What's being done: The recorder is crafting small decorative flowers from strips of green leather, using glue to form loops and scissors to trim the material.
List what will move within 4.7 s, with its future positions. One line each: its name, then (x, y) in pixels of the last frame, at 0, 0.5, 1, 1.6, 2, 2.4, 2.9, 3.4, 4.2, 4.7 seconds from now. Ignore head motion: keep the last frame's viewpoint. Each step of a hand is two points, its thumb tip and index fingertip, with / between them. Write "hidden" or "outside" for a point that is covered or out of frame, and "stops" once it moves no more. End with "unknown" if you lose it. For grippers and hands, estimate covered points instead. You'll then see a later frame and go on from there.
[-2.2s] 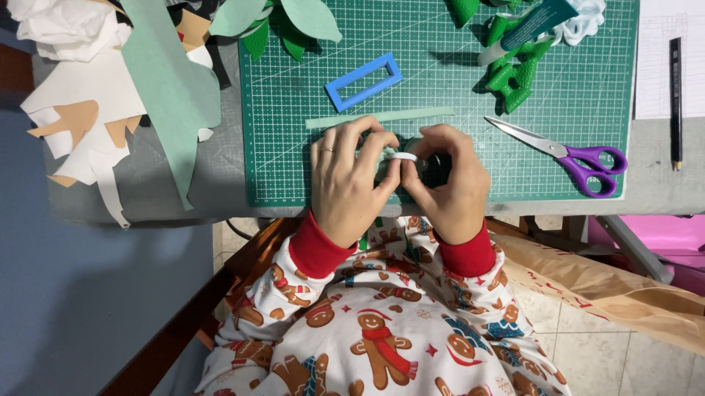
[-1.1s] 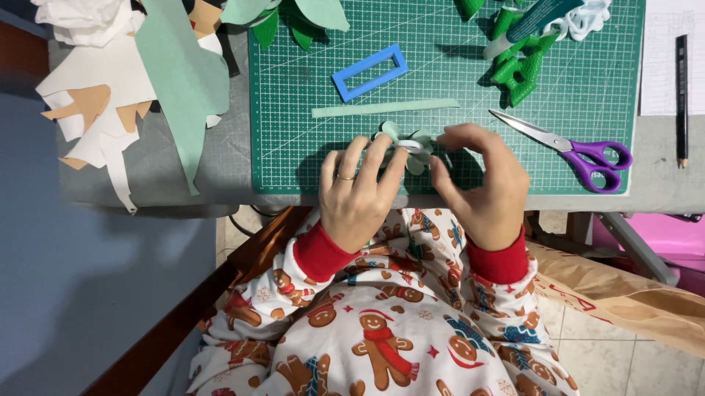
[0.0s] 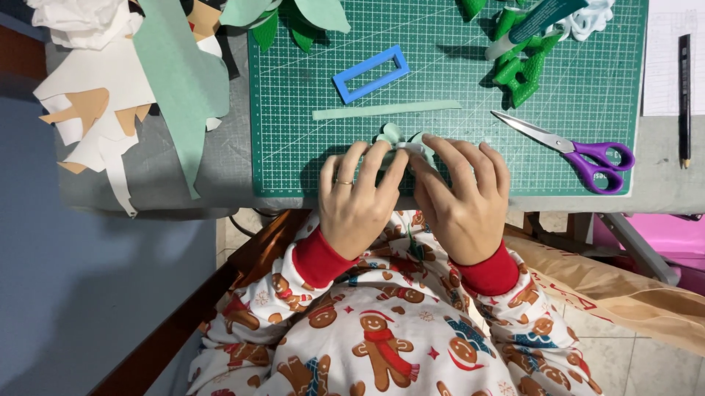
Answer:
mint green scalloped leather bow: (405, 151) (405, 148) (404, 149) (341, 163) (350, 161) (349, 160) (349, 161) (349, 160) (346, 155) (312, 118)
white elastic ring: (409, 147) (410, 146) (410, 146) (336, 162) (351, 159) (351, 157) (351, 159) (350, 160) (348, 155) (313, 116)
left hand: (387, 166)/(402, 151) (393, 165)/(405, 152) (391, 169)/(405, 148) (331, 175)/(334, 169) (344, 166)/(346, 165) (351, 176)/(350, 165) (348, 178)/(349, 165) (350, 184)/(345, 166) (330, 167)/(345, 155) (298, 132)/(312, 118)
right hand: (422, 163)/(413, 159) (433, 167)/(418, 159) (427, 173)/(441, 145) (376, 175)/(376, 156) (386, 172)/(378, 169) (392, 171)/(385, 169) (375, 170)/(363, 166) (365, 176)/(361, 174) (360, 169)/(356, 165) (325, 128)/(320, 123)

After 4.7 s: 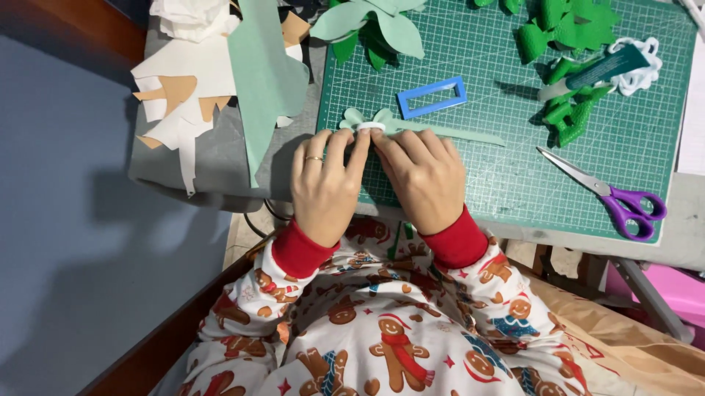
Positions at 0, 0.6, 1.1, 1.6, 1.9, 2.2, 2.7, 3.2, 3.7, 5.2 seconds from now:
left hand: (355, 138)/(369, 128) (346, 141)/(365, 123) (347, 142)/(365, 124) (350, 144)/(367, 124) (352, 146)/(369, 125) (350, 156)/(365, 122) (352, 155)/(368, 122) (350, 154)/(367, 121) (355, 149)/(371, 130) (356, 153)/(371, 128)
right hand: (378, 138)/(374, 133) (378, 136)/(374, 118) (377, 139)/(372, 129) (378, 141)/(376, 131) (378, 146)/(379, 128) (485, 10)/outside outside (468, 147)/(453, 139) (387, 142)/(377, 127) (387, 148)/(383, 137)

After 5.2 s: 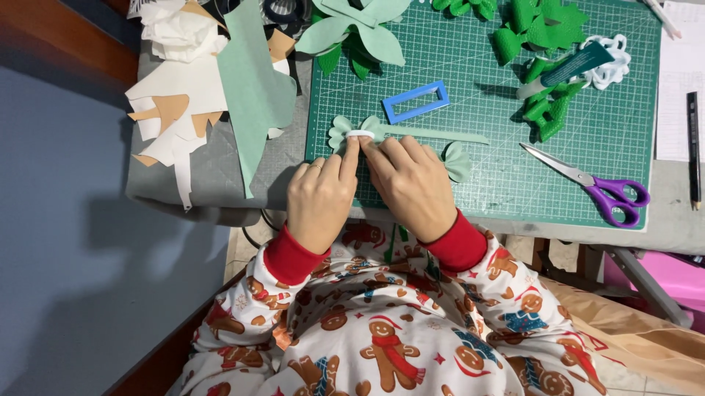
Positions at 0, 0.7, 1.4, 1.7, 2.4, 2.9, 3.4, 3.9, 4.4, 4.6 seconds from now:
mint green scalloped leather bow: (457, 162) (457, 162) (457, 162) (457, 162) (457, 162) (457, 162) (441, 159) (448, 173) stops
teal glue tube: (572, 67) (572, 67) (572, 67) (574, 67) (528, 75) (526, 80) (557, 144) (526, 160) (519, 168) (507, 179)
translucent glue cap: (529, 89) (529, 89) (529, 89) (533, 91) (494, 99) (482, 99) (474, 110) stops
left hand: (343, 159)/(355, 135) (344, 159)/(355, 136) (339, 164)/(352, 133) (348, 166)/(356, 132) (445, 116)/(438, 97) (471, 105)/(473, 96) (449, 231)/(451, 174) (457, 245)/(455, 189) (465, 253)/(451, 184) (463, 255)/(451, 187)
right hand: (371, 153)/(367, 143) (373, 155)/(365, 141) (562, 90)/(596, 74) (561, 63)/(588, 43) (518, 72)/(540, 60) (524, 75)/(536, 66) (586, 145)/(578, 128) (551, 156)/(537, 150) (540, 165)/(531, 158) (525, 175)/(519, 174)

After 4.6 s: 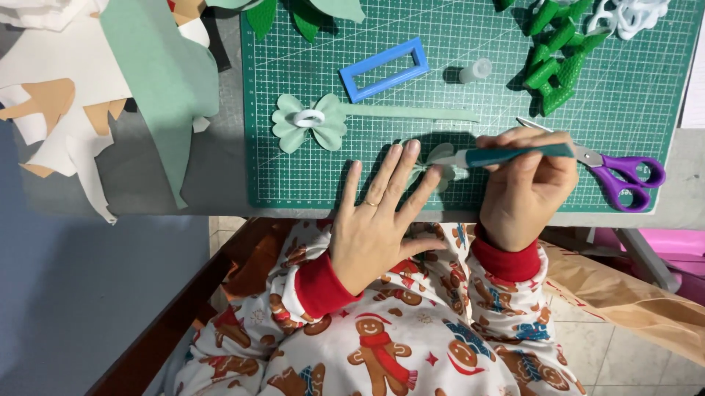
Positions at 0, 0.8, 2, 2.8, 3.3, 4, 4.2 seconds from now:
teal glue tube: (509, 155) (485, 162) (483, 168) (485, 168) (488, 169) (488, 176) (477, 184)
right hand: (533, 154)/(524, 148) (501, 160)/(500, 157) (491, 165)/(494, 164) (496, 168)/(499, 163) (503, 165)/(504, 163) (498, 177)/(505, 168) (473, 182)/(482, 175)

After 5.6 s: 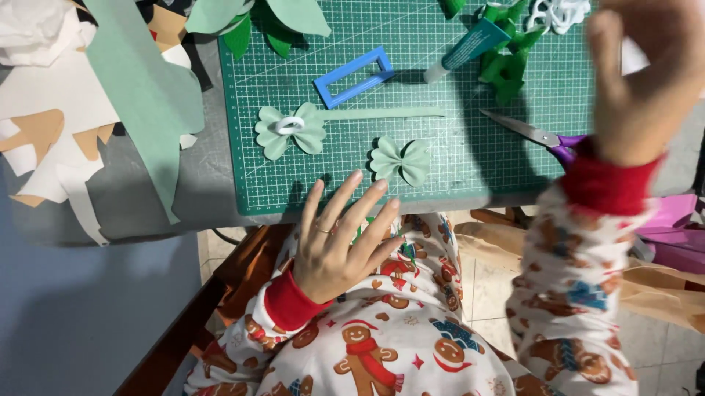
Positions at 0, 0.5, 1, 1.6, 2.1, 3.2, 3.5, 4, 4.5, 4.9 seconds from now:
white elastic ring: hidden hidden (586, 12) (448, 165) (430, 170) (429, 171) (431, 168) (422, 164) (406, 164) (402, 165)
left hand: (405, 230)/(397, 199) (391, 224)/(394, 205) (393, 212)/(399, 197) (437, 176)/(441, 164) (411, 159)/(412, 153) (418, 159)/(420, 150) (410, 158)/(413, 149) (416, 162)/(414, 152) (390, 164)/(391, 158) (389, 162)/(388, 163)

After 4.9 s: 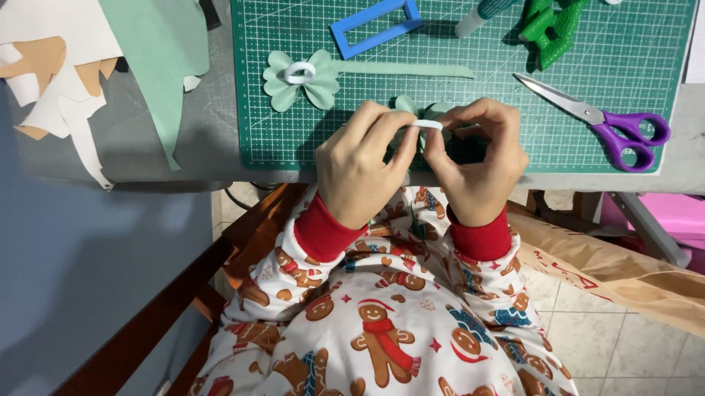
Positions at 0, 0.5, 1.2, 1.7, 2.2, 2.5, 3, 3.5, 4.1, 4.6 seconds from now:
left hand: (413, 120)/(413, 120) (411, 120)/(409, 125) (411, 123)/(412, 117) (396, 127)/(411, 117) (403, 136)/(411, 127) (409, 141)/(416, 131) (401, 144)/(418, 124) (409, 151)/(418, 115) stops
right hand: (432, 118)/(465, 114) (433, 119)/(463, 113) (429, 120)/(457, 100) (427, 127)/(455, 90) (426, 131)/(455, 93) (428, 125)/(455, 95) (429, 125)/(454, 96) (431, 123)/(457, 96) (432, 127)/(459, 96) (464, 133)/(488, 108)

